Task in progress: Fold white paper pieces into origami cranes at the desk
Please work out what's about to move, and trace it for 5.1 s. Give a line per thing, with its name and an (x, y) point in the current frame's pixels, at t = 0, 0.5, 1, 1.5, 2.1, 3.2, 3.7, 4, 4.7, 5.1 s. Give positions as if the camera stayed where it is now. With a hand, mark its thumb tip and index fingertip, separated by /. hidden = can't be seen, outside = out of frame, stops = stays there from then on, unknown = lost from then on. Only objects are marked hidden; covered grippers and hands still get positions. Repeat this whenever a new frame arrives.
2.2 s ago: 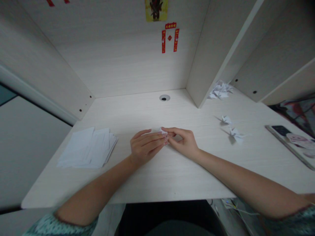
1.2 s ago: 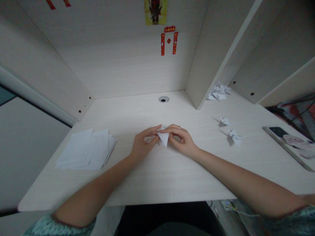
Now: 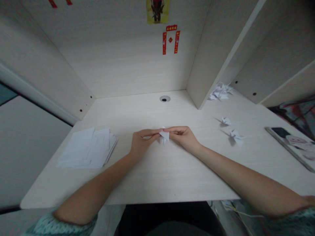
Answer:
left hand: (160, 135)/(161, 130) (160, 133)/(161, 129) (162, 136)/(163, 134) (163, 135)/(162, 134) (163, 134)/(161, 139) (162, 133)/(160, 141) (159, 130)/(160, 134) (149, 122)/(152, 122) (159, 130)/(158, 137) (154, 126)/(155, 123)
right hand: (166, 135)/(163, 131) (166, 135)/(164, 131) (167, 136)/(165, 133) (166, 135)/(165, 132) (164, 137)/(164, 130) (161, 142)/(160, 132) (161, 143)/(160, 129) (162, 141)/(161, 127) (161, 141)/(160, 134) (165, 134)/(168, 138)

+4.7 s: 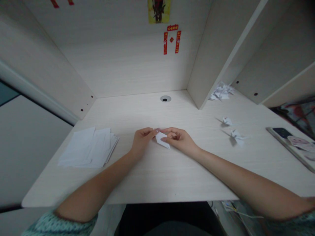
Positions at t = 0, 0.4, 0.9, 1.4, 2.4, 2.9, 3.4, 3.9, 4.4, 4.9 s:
white origami paper crane: (162, 139) (162, 130) stops
left hand: (160, 130)/(158, 136) (155, 126)/(156, 123) (161, 131)/(165, 131) (161, 130)/(164, 133) (162, 132)/(165, 134) (160, 130)/(164, 134) (161, 129)/(165, 133) (161, 130)/(163, 139) (161, 130)/(165, 136) (162, 132)/(166, 126)
right hand: (162, 141)/(160, 134) (165, 134)/(168, 137) (165, 138)/(160, 131) (167, 135)/(165, 132) (167, 133)/(166, 126) (167, 137)/(161, 131) (166, 140)/(160, 137) (166, 139)/(162, 138) (165, 139)/(161, 138) (167, 138)/(166, 138)

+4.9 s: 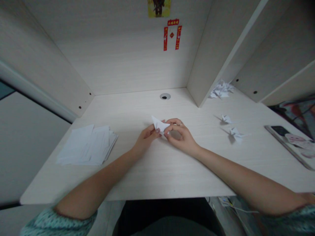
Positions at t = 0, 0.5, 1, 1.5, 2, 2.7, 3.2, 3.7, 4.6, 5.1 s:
left hand: (161, 130)/(165, 124) (164, 133)/(161, 122) (164, 134)/(163, 123) (161, 132)/(162, 123) (161, 134)/(165, 127) (161, 132)/(167, 130) (160, 130)/(164, 123) (161, 131)/(162, 123) (167, 140)/(158, 114) (160, 134)/(161, 125)
right hand: (166, 136)/(165, 135) (168, 134)/(167, 132) (172, 129)/(167, 126) (174, 132)/(163, 127) (166, 137)/(161, 128) (166, 138)/(161, 131) (166, 136)/(167, 116) (165, 134)/(161, 128) (166, 131)/(163, 129) (166, 133)/(164, 134)

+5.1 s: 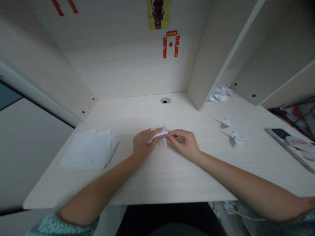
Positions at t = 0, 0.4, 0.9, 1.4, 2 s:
left hand: (161, 137)/(162, 129) (162, 138)/(164, 130) (161, 138)/(162, 135) (160, 139)/(162, 136) (163, 138)/(160, 123)
right hand: (167, 136)/(165, 137) (167, 136)/(168, 140) (167, 137)/(169, 142) (167, 137)/(169, 142) (168, 137)/(166, 136)

